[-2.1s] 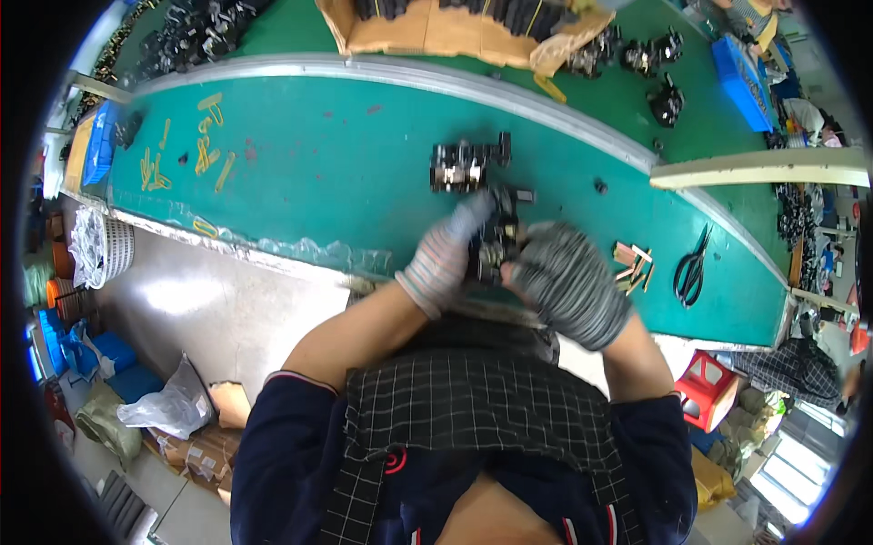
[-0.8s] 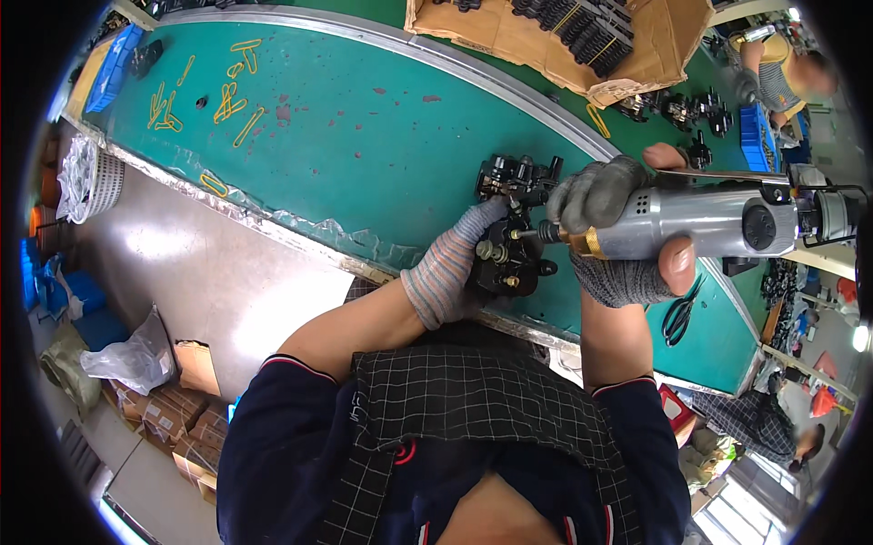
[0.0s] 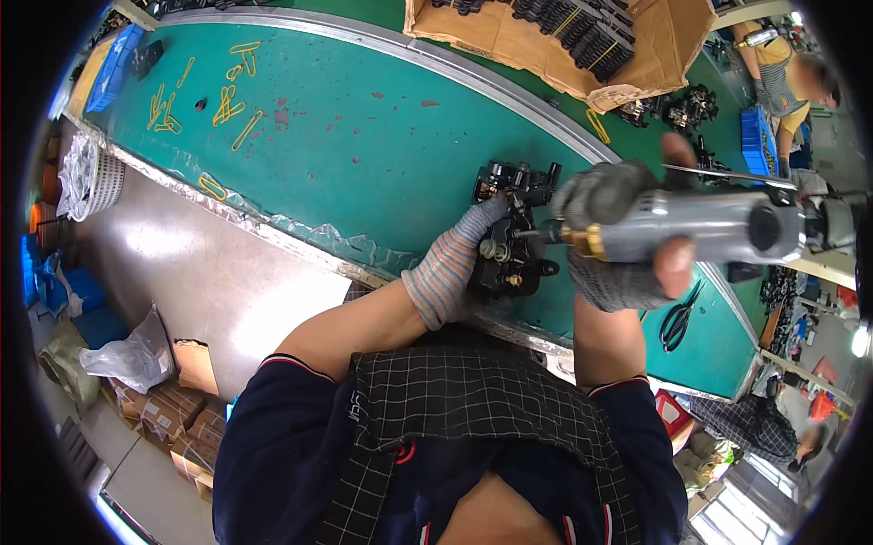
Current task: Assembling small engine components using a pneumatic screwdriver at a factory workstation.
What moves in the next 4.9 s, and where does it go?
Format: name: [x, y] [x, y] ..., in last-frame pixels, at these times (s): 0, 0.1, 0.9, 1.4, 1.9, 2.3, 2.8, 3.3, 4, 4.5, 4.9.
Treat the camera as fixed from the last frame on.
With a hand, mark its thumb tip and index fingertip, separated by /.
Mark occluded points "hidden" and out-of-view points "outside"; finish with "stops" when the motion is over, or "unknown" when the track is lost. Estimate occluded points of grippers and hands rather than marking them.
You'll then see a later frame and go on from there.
black carburetor assembly: [510, 256] [500, 244] [511, 267] [363, 125] outside hidden hidden hidden hidden hidden hidden
black carburetor assembly: [698, 162] [698, 162] [698, 162] [698, 162] [698, 162] [678, 159] [650, 156] [576, 200] [573, 211] stops
silver pneumatic screwdriver: [689, 226] [705, 248] [686, 335] [727, 99] stops
stack of black gaskets: outside outside outside outside outside outside outside outside [440, 98] [436, 99] [451, 108]
stack of black gaskets: [604, 54] [604, 54] [604, 54] [604, 54] [604, 54] [604, 54] [604, 54] [604, 54] [585, 53] [576, 72] [535, 80]
yellow rubber band: outside outside outside outside outside outside outside [446, 29] [430, 102] [425, 101] [444, 110]
left hand: [496, 187]/[529, 222] [490, 188]/[521, 221] [502, 204]/[537, 224] [377, 114]/[355, 102] outside [484, 189]/[505, 131] [512, 69]/[517, 34] [443, 8]/outside [425, 139]/[440, 56] [424, 145]/[429, 61] [435, 157]/[439, 70]
right hand: [701, 266]/[675, 126] [721, 297]/[702, 133] [678, 369]/[664, 245] [554, 205]/[584, 161] [628, 178]/[650, 162] [668, 144]/[691, 146] [640, 154]/[657, 142] [572, 205]/[593, 166] [579, 74]/[594, 32] [584, 109]/[571, 50] [529, 115]/[531, 43]

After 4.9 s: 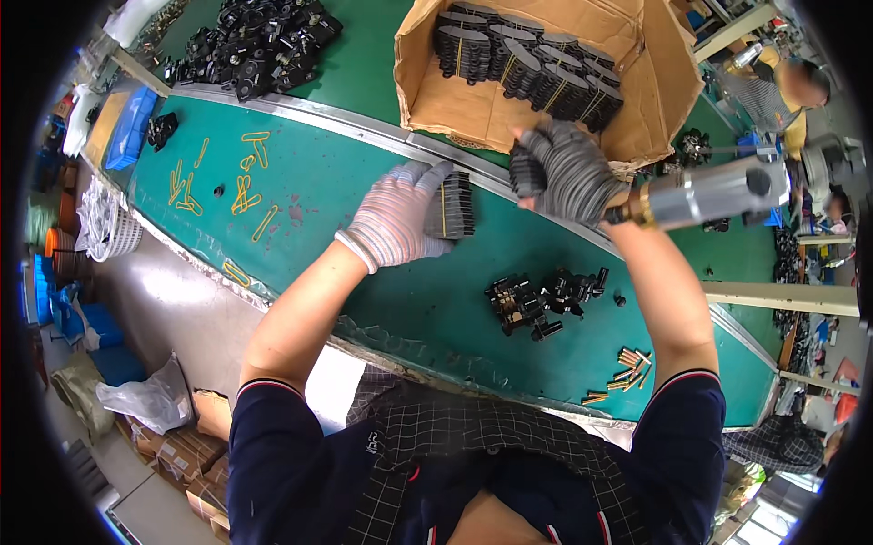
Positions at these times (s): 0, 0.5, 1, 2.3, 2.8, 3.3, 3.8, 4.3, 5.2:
stack of black gaskets: [452, 206] [397, 221] [416, 167] [426, 199] [426, 199] [429, 186] [418, 204] [416, 197] [420, 343]
stack of black gaskets: [528, 170] [540, 210] [527, 210] [500, 418] [506, 387] [542, 225] [542, 230] [549, 222] [549, 222]
yellow rubber band: [445, 208] [400, 215] [416, 161] [427, 199] [427, 199] [428, 196] [420, 201] [422, 257] [429, 386]
left hand: [441, 247]/[440, 163] [397, 267]/[363, 203] [460, 227]/[470, 178] [479, 449]/[480, 438] [365, 274]/[362, 227] [428, 225]/[416, 151] [418, 237]/[393, 166] [388, 260]/[375, 229] [401, 402]/[394, 382]
right hand: [526, 200]/[524, 127] [523, 214]/[560, 168] [520, 234]/[534, 174] [485, 440]/[473, 353] [515, 413]/[496, 330] [540, 255]/[521, 197] [543, 256]/[532, 189] [411, 225]/[408, 155] [422, 388]/[414, 271]

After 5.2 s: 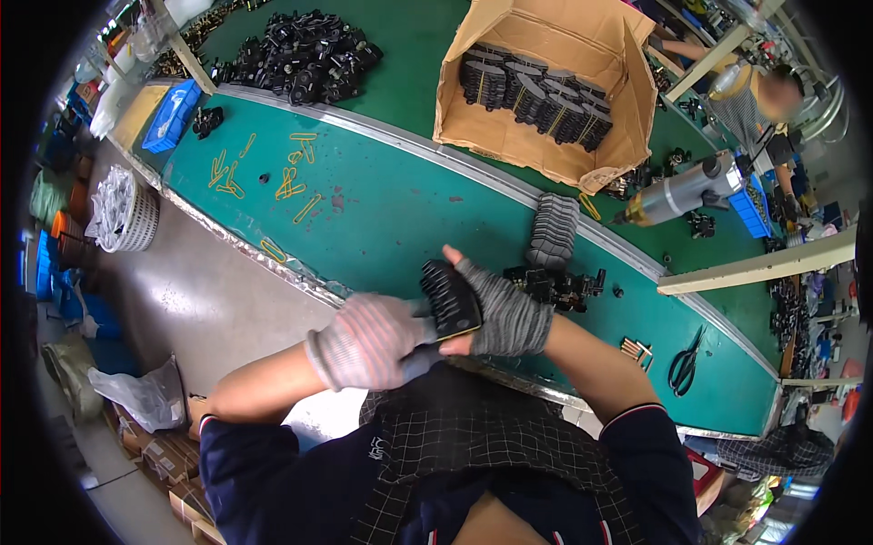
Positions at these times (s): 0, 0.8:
stack of black gaskets: [449, 300] [449, 204]
yellow rubber band: [457, 334] [296, 167]
left hand: [428, 357]/[422, 340] [297, 188]/[297, 175]
right hand: [445, 354]/[445, 245] [454, 242]/[451, 162]

